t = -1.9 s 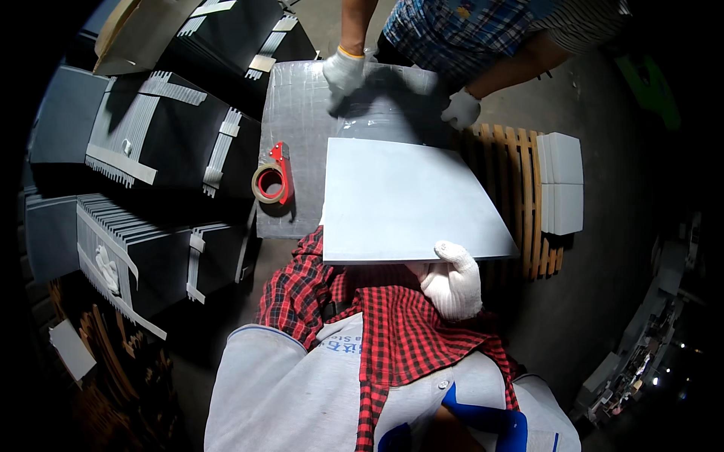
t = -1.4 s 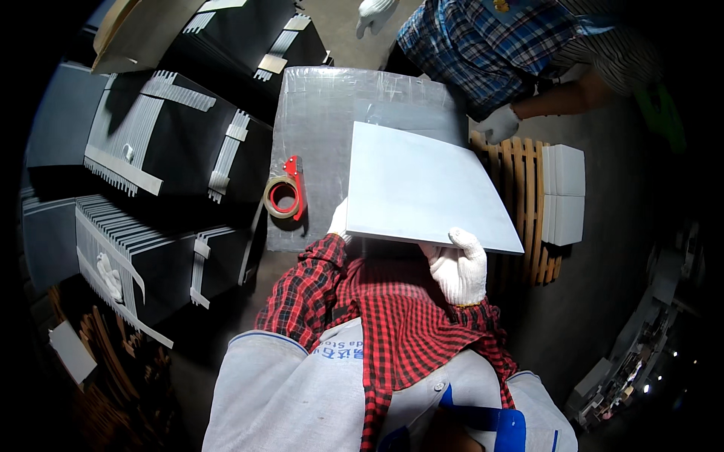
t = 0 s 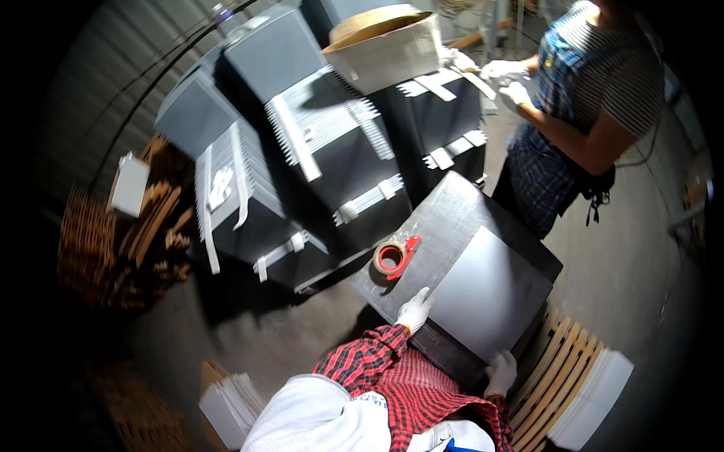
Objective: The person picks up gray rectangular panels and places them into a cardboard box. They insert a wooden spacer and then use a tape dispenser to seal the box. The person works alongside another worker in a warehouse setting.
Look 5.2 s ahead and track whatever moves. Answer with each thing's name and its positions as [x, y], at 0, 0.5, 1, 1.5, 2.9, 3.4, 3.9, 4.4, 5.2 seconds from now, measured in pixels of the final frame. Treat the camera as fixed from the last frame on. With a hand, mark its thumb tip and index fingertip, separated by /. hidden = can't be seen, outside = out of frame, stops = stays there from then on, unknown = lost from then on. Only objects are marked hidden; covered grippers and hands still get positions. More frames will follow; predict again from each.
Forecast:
gray rectangular panel: [489, 294] [492, 296] [485, 296] [463, 297] [463, 297] [463, 297] [463, 297] [463, 297] hidden
gray rectangular panel: [258, 232] [258, 232] [258, 232] [258, 232] [253, 241] [259, 242] [258, 239] [273, 266] [239, 267]
left hand: [434, 299]/[425, 288] [441, 297]/[436, 291] [438, 295]/[436, 287] [311, 318]/[314, 310] [210, 241]/[216, 240] [222, 252]/[225, 252] [216, 250]/[220, 249] [237, 279]/[241, 276] [198, 269]/[193, 276]
right hand: [497, 355]/[502, 351] [503, 343]/[505, 342] [506, 339]/[506, 342] [457, 334]/[475, 326] [271, 221]/[279, 203] [278, 220]/[285, 207] [282, 221]/[288, 204] [288, 240]/[290, 232] [255, 248]/[258, 238]

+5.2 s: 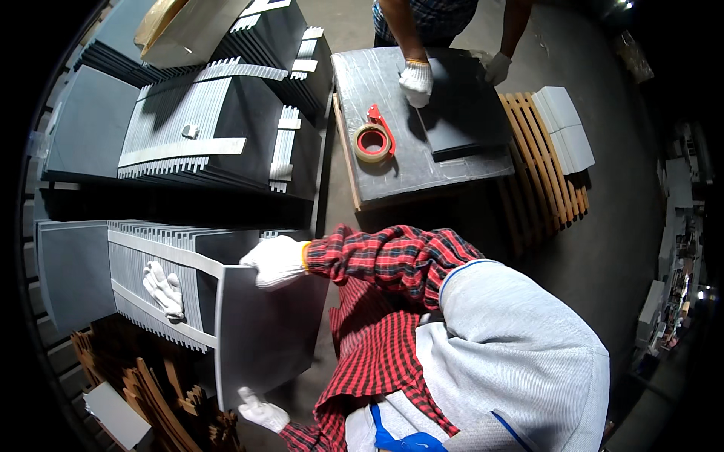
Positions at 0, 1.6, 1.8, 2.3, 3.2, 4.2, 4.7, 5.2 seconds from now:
gray rectangular panel: [269, 330] [206, 288] [212, 289] [216, 291] [198, 274] [194, 280] stops
loose white work glove: [164, 288] [164, 288] [164, 288] [159, 286] [196, 220] [187, 249] [161, 312] [225, 366]
left hand: [246, 386]/[252, 398] [187, 328]/[192, 329] [187, 326]/[190, 328] [186, 319]/[191, 321] [163, 317]/[179, 319] [187, 340]/[181, 338] [304, 394]/[308, 388] [293, 372]/[295, 360]
right hand: [269, 281]/[255, 274] [185, 231]/[211, 208] [158, 228]/[172, 205] [145, 263]/[139, 260] [207, 215]/[207, 216] [209, 255]/[178, 249] [171, 314]/[161, 315] [226, 360]/[223, 366]

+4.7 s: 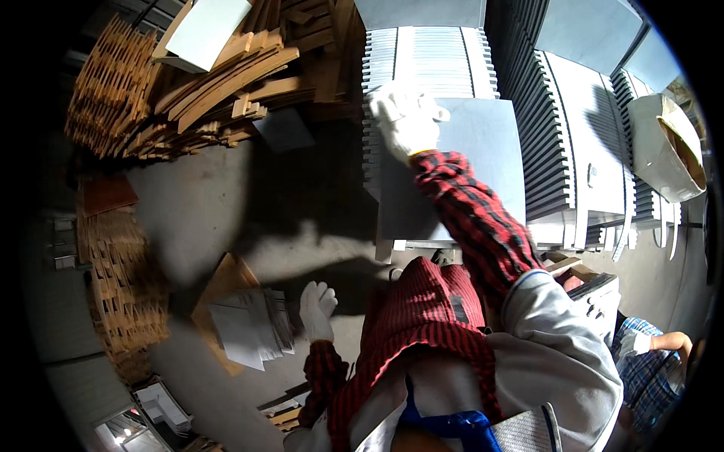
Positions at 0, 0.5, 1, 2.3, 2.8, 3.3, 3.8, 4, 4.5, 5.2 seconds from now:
loose white work glove: [390, 107] [347, 209] [488, 149] [455, 149] [369, 234] [371, 158] [485, 116] [506, 184] [391, 221] [375, 77]
left hand: [314, 284]/[315, 279] [338, 272]/[347, 265] [341, 288]/[347, 280] [366, 272]/[370, 260] [352, 278]/[357, 268] [368, 272]/[373, 264] [377, 231]/[385, 233] [386, 241]/[388, 237] [332, 236]/[346, 229] [313, 238]/[323, 231]
right hand: [388, 119]/[385, 105] [354, 214]/[342, 207] [479, 145]/[484, 124] [455, 146]/[463, 129] [370, 234]/[365, 221] [376, 164]/[374, 146] [486, 113]/[487, 97] [508, 174]/[510, 162] [390, 231]/[390, 219] [361, 81]/[372, 63]

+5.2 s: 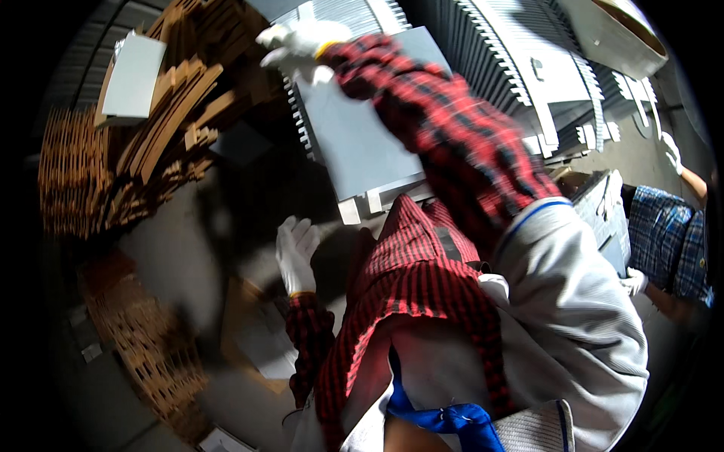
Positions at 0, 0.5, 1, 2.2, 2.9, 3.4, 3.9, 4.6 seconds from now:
gray rectangular panel: [368, 127] [382, 114] [426, 191] [555, 361] [586, 348] [597, 293] [593, 281] [600, 273]
loose white work glove: [290, 59] [312, 31] stops
left hand: [281, 224]/[293, 216] [316, 171]/[326, 170] [318, 199]/[341, 194] [553, 323]/[548, 323] [616, 296]/[612, 300] [599, 254]/[597, 246] [596, 249]/[593, 243] [588, 245]/[576, 224]
right hand: [270, 65]/[277, 46] [453, 86]/[452, 91] [534, 196]/[512, 197] [546, 406]/[537, 396] [591, 374]/[591, 361] [605, 327]/[601, 319] [602, 311]/[596, 310] [607, 326]/[607, 323]

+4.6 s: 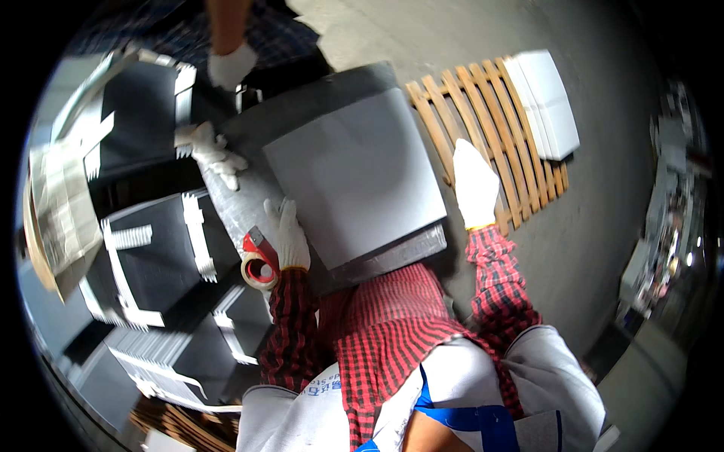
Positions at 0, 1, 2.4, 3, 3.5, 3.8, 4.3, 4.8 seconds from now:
gray rectangular panel: [204, 357] [204, 357] [204, 357] [204, 357] [204, 357] [204, 357] [208, 365] [235, 354]
left hand: [291, 205]/[273, 199] [275, 208]/[276, 208] [246, 398]/[239, 389] [170, 372]/[163, 371] [170, 368]/[161, 370] [176, 384]/[168, 386] [220, 395]/[222, 382] [248, 380]/[243, 372]
right hand: [457, 157]/[456, 148] [402, 192]/[407, 184] [282, 354]/[278, 346] [193, 367]/[192, 360] [152, 364]/[147, 358] [176, 347]/[169, 334] [190, 342]/[175, 330] [217, 331]/[210, 329]

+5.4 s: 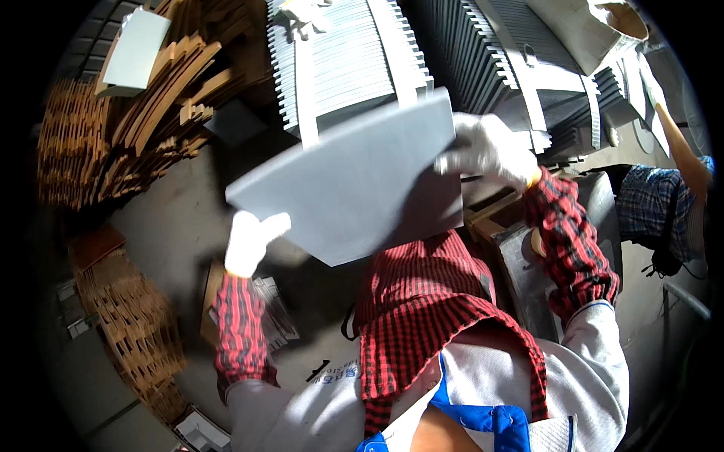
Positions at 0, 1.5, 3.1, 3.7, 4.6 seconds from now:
gray rectangular panel: [362, 183] [355, 108] [361, 103] stops
loose white work glove: [305, 16] [305, 16] [279, 104] [293, 112] [334, 188]
left hand: [287, 218]/[284, 208] [298, 96]/[274, 105] [278, 211]/[306, 188] [267, 229]/[295, 187] [267, 200]/[310, 177]
right hand: [441, 167]/[435, 134] [352, 23]/[367, 8] [271, 107]/[271, 100] [297, 114]/[283, 107] [338, 186]/[326, 180]

